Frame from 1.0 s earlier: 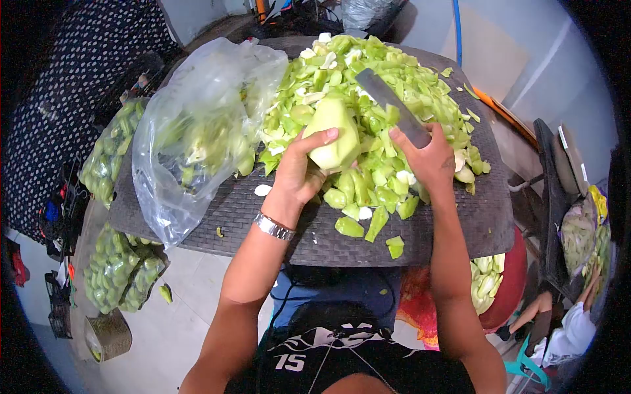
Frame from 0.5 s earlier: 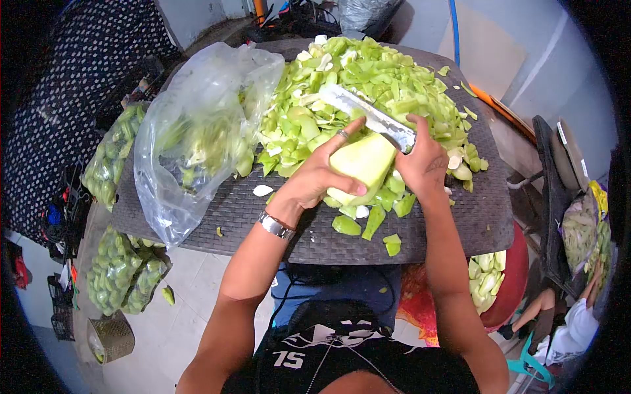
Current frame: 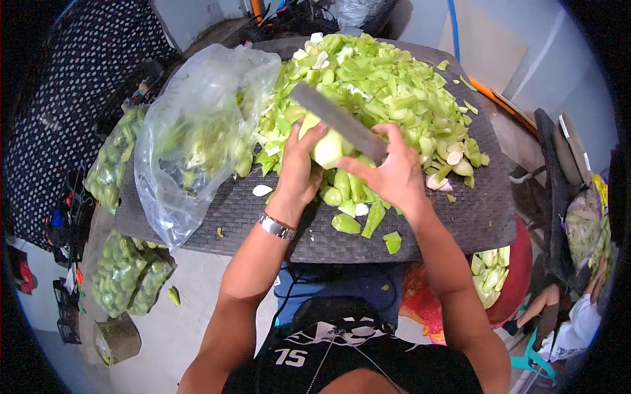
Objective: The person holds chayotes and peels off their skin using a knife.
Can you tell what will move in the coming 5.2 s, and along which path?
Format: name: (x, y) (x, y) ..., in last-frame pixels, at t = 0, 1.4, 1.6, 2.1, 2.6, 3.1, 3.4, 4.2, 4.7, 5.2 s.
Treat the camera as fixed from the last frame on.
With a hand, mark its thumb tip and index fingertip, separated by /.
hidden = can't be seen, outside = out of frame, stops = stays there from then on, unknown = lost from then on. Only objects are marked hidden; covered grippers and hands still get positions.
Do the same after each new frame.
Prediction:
kitchen knife with a broad blade: (347, 127) (360, 201) (349, 214) (342, 213) (321, 194) (339, 200) (360, 224) (351, 207) (354, 207) (345, 206)
peeled chayote: (326, 143) (333, 193) (339, 199) (336, 207) (332, 205) (338, 205) (348, 222) (342, 208) (346, 208) (334, 205)
left hand: (322, 124)/(321, 116) (310, 161)/(335, 158) (313, 166)/(341, 165) (305, 179)/(324, 170) (346, 203)/(316, 163) (339, 197)/(282, 157) (336, 252)/(365, 203) (348, 226)/(343, 179) (354, 228)/(349, 182) (332, 219)/(322, 163)
right hand: (352, 152)/(379, 133) (368, 231)/(362, 236) (368, 245)/(346, 249) (359, 241)/(345, 245) (343, 231)/(360, 218) (344, 227)/(361, 222) (348, 241)/(364, 223) (371, 220)/(376, 212) (369, 224)/(375, 218) (368, 223)/(372, 216)

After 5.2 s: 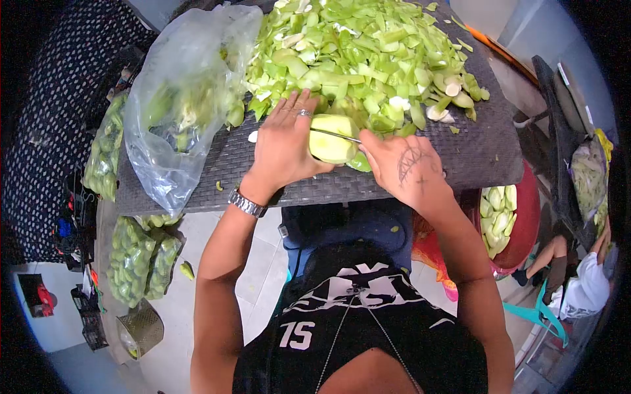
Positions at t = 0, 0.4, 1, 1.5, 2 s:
kitchen knife with a broad blade: (344, 137) (341, 133) (347, 111) (364, 126) (378, 199)
peeled chayote: (332, 138) (332, 137) (314, 151) (311, 137) (315, 138)
peeled chayote half: hidden (333, 110) (384, 135) stops
left hand: (332, 154)/(315, 95) (337, 159)/(320, 101) (327, 157)/(271, 131) (306, 138)/(316, 124) (282, 122)/(310, 103)
right hand: (371, 152)/(373, 145) (369, 150)/(371, 143) (364, 134)/(361, 146) (372, 150)/(364, 142) (396, 229)/(393, 187)

